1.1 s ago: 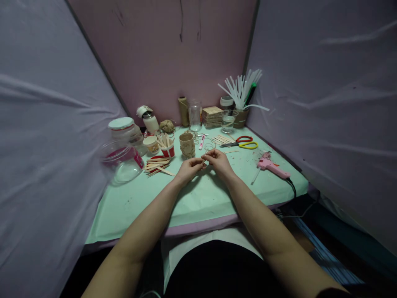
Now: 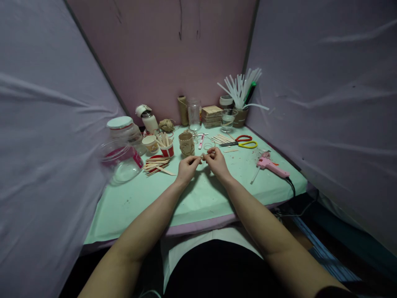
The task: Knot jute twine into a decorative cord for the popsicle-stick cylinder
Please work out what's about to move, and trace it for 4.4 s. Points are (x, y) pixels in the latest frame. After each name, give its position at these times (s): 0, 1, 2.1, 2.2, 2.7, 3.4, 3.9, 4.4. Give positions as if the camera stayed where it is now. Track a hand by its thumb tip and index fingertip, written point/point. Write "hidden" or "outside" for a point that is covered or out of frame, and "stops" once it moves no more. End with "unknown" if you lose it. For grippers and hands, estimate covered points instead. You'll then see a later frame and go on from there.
left hand: (201, 158)/(202, 160) (199, 158)/(201, 158) (201, 159)/(200, 159) (200, 160)/(200, 159) (205, 165)/(203, 169) (202, 159)/(203, 163) (205, 162)/(205, 165) (199, 157)/(199, 157)
right hand: (204, 154)/(207, 153) (201, 156)/(200, 156) (201, 155)/(202, 158) (200, 156)/(202, 158) (215, 148)/(214, 152) (202, 156)/(202, 156) (206, 153)/(208, 156) (205, 153)/(203, 153)

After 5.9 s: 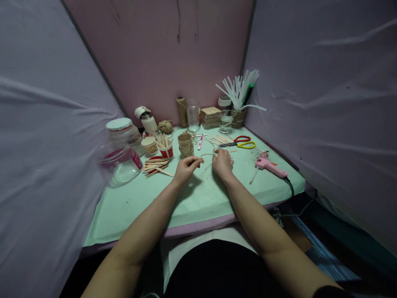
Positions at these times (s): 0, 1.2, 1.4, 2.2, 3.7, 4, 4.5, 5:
jute twine cord: (207, 155) (201, 158) (201, 158) (201, 156) (198, 158) stops
left hand: (201, 159)/(202, 162) (201, 162)/(202, 164) (202, 161)/(203, 164) (202, 159)/(199, 157) (197, 160)/(197, 160) (198, 159)/(197, 159) (199, 158)/(194, 153) (197, 157)/(192, 153)
right hand: (216, 155)/(213, 151) (201, 155)/(203, 158) (201, 156)/(204, 157) (202, 155)/(205, 157) (200, 158)/(201, 154) (200, 157)/(202, 153) (201, 157)/(203, 155) (200, 157)/(200, 159)

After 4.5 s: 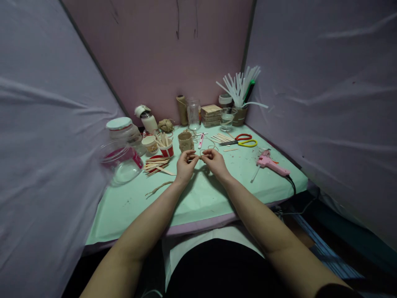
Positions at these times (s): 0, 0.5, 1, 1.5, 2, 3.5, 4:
left hand: (199, 156)/(194, 152) (197, 155)/(192, 152) (198, 157)/(194, 153) (196, 157)/(190, 154) (199, 158)/(196, 155) (201, 159)/(196, 157) (199, 159)/(198, 161)
right hand: (201, 156)/(203, 153) (201, 156)/(201, 158) (200, 157)/(200, 159) (197, 158)/(197, 159) (198, 155)/(200, 157) stops

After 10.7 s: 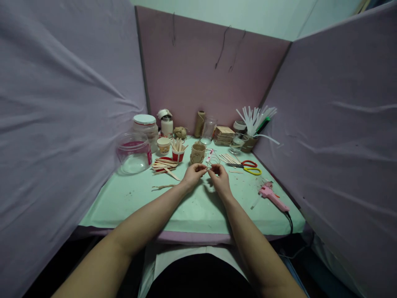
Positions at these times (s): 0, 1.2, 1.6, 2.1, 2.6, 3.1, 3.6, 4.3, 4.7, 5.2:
jute twine cord: (208, 169) (204, 144) (205, 142) (205, 142) (205, 141) (207, 140) (210, 143) (203, 136) (200, 142) (204, 144)
left hand: (210, 169)/(206, 167) (185, 144)/(181, 148) (183, 139)/(182, 139) (181, 142)/(181, 139) (184, 140)/(182, 138) (188, 136)/(184, 139) (195, 134)/(194, 136) (193, 136)/(197, 136) (191, 141)/(191, 143) (194, 145)/(192, 147)
right hand: (209, 169)/(212, 166) (226, 141)/(227, 145) (227, 137)/(229, 143) (227, 138)/(230, 142) (227, 142)/(227, 141) (229, 141)/(229, 144) (227, 146)/(227, 149) (210, 137)/(208, 137) (204, 143)/(204, 145) (207, 146)/(205, 148)

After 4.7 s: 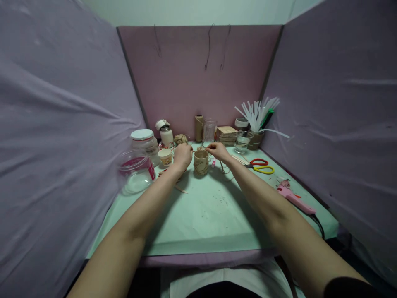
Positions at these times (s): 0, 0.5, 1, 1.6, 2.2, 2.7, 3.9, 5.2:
jute twine cord: (201, 149) (205, 151) (207, 151) (207, 150) (207, 156) (206, 162) (220, 182) (205, 169)
twine-wrapped popsicle-stick cylinder: (201, 163) (201, 163) (201, 163) (201, 163) (201, 163) (204, 163) (209, 184) (194, 173)
left hand: (192, 150)/(192, 152) (194, 154)/(194, 156) (194, 158)/(196, 158) (193, 157)/(195, 157) (192, 162)/(194, 155) (196, 163)/(200, 159) (213, 174)/(210, 162) (201, 168)/(189, 155)
right hand: (206, 149)/(206, 151) (209, 151)/(208, 154) (208, 152)/(207, 155) (208, 149)/(207, 154) (206, 157)/(202, 157) (201, 163)/(202, 154) (213, 177)/(207, 165) (211, 174)/(205, 174)

